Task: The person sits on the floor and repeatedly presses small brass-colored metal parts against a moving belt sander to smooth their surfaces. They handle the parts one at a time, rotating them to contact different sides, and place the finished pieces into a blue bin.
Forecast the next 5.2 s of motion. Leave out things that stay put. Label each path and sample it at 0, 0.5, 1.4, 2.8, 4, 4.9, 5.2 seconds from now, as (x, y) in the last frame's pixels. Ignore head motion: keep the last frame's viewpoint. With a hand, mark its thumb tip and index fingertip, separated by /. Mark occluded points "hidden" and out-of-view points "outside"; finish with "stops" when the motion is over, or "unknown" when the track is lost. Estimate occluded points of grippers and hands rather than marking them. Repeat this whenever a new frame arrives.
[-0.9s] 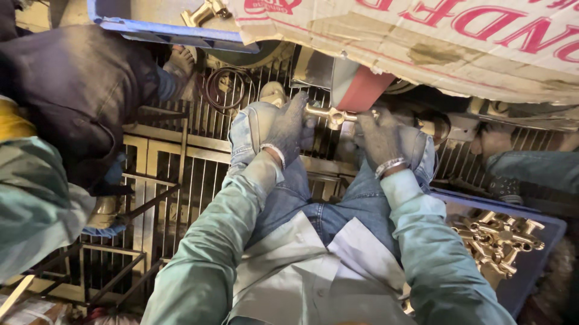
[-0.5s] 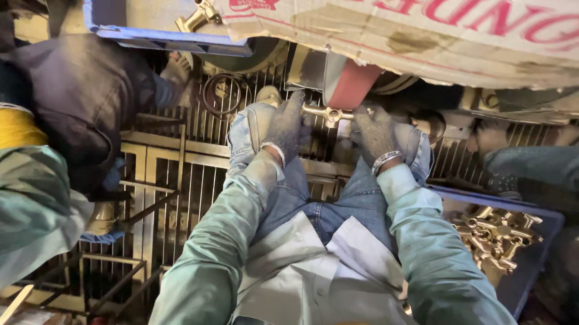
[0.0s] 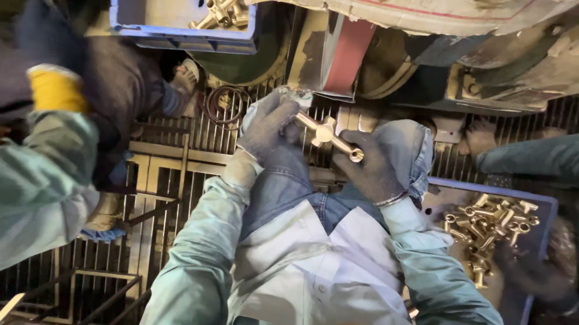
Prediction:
brass cross-shaped fitting: (324, 133) outside outside hidden hidden hidden hidden
brass cross-shaped fitting: hidden hidden hidden (494, 224) (343, 103) (345, 109) (334, 114)
left hand: (294, 103)/(297, 101) outside/(202, 5) (204, 1)/(209, 9) (320, 123)/(322, 132) (305, 83)/(314, 97) (324, 90)/(342, 95) (296, 106)/(303, 114)
right hand: (340, 158)/(349, 136) (332, 137)/(332, 131) (334, 132)/(332, 130) (477, 219)/(509, 221) (378, 104)/(369, 103) (353, 107)/(365, 106) (375, 115)/(365, 111)

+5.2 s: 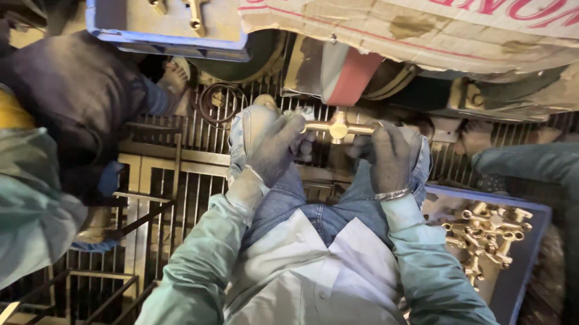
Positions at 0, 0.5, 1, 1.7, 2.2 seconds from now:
brass cross-shaped fitting: (338, 128) (320, 114) (315, 115) (344, 126) (343, 117)
left hand: (299, 120)/(306, 127) (293, 113)/(293, 115) (316, 117)/(302, 108) (304, 97)/(321, 114) (307, 91)/(316, 102)
right hand: (381, 131)/(370, 125) (356, 107)/(342, 107) (312, 127)/(314, 125) (379, 129)/(372, 122) (374, 117)/(366, 114)

